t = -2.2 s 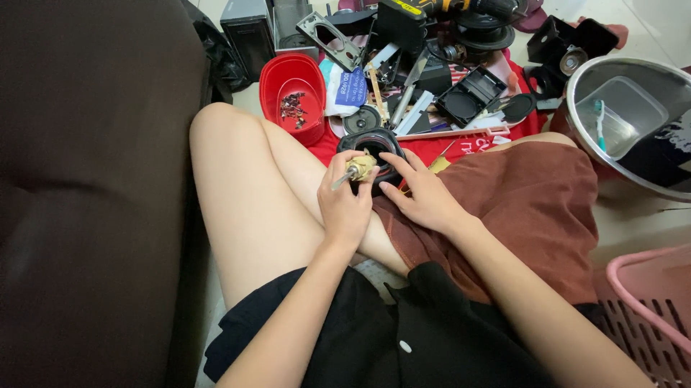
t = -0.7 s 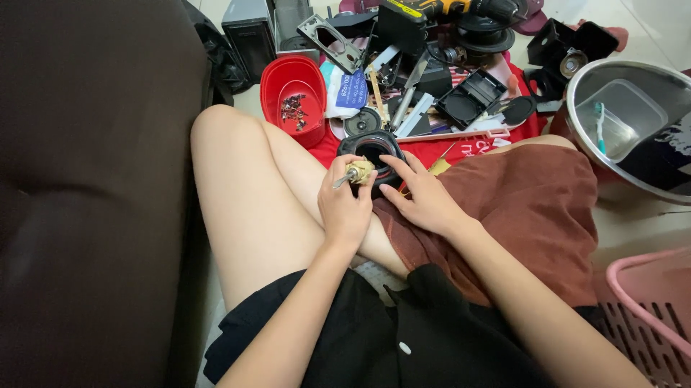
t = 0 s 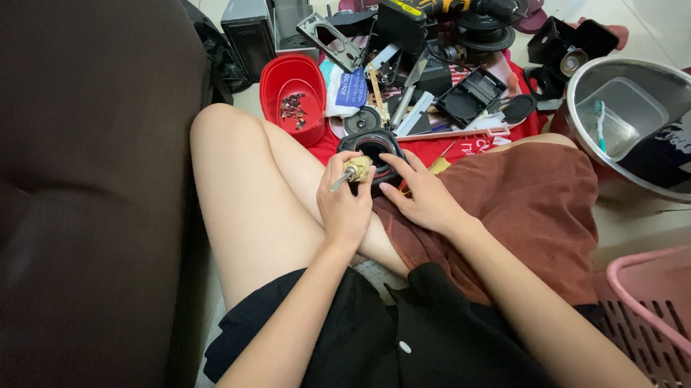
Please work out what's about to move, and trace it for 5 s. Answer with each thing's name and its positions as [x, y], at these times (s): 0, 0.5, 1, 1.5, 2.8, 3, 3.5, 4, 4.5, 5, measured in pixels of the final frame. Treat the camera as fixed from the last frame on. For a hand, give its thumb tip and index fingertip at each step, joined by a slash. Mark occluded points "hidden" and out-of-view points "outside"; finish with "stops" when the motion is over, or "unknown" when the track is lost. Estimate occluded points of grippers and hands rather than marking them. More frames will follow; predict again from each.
thin metal tool wrapped in yellowish rag: [357, 168] [358, 169] [359, 169] [356, 168] [357, 169] [359, 171] [363, 172] [376, 161] [372, 152] [371, 148]
left hand: [375, 168]/[360, 157] [376, 169]/[359, 158] [376, 170]/[360, 159] [374, 168]/[357, 157] [375, 171]/[358, 158] [377, 173]/[360, 160] [373, 180]/[363, 161] [379, 195]/[356, 148] [378, 201]/[349, 156] [377, 201]/[349, 156]
right hand: [384, 189]/[380, 155] [383, 189]/[379, 155] [384, 188]/[380, 155] [383, 189]/[379, 154] [383, 190]/[378, 156] [382, 190]/[378, 155] [362, 208]/[363, 160] [383, 184]/[371, 172] [382, 176]/[368, 169] [384, 171]/[369, 159]

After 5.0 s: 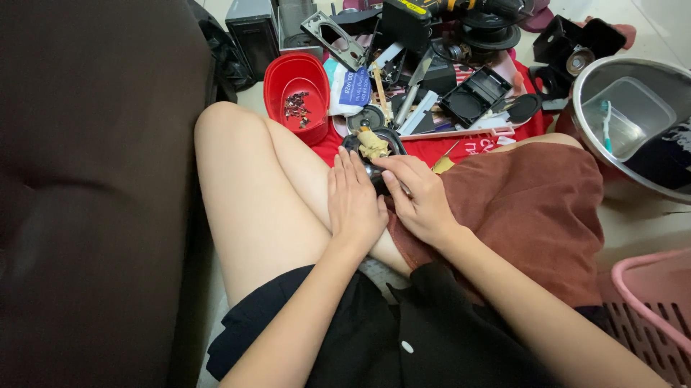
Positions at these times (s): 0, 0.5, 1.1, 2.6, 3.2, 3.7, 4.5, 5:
thin metal tool wrapped in yellowish rag: [374, 147] [372, 145] [374, 149] [381, 142] [380, 142] [383, 139] stops
right hand: [387, 170]/[372, 158] [385, 172]/[370, 160] [388, 170]/[374, 156] [390, 167]/[379, 151] [392, 166]/[379, 149] [392, 164]/[380, 148] stops

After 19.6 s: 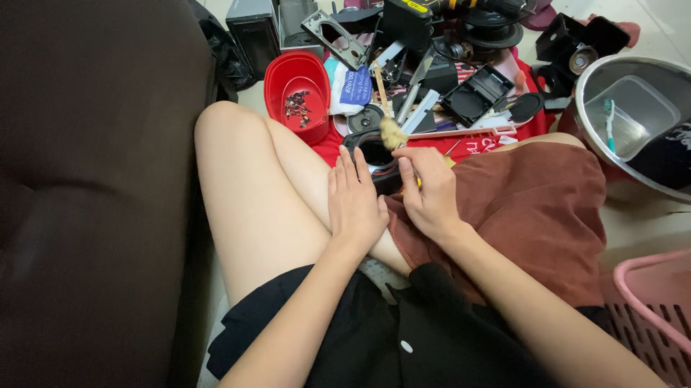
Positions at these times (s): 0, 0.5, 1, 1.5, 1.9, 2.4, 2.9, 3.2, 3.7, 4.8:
right hand: [403, 158]/[391, 153] [400, 159]/[390, 158] [400, 161]/[390, 158] [402, 158]/[393, 157] [411, 155]/[400, 156] [419, 151]/[406, 156] stops

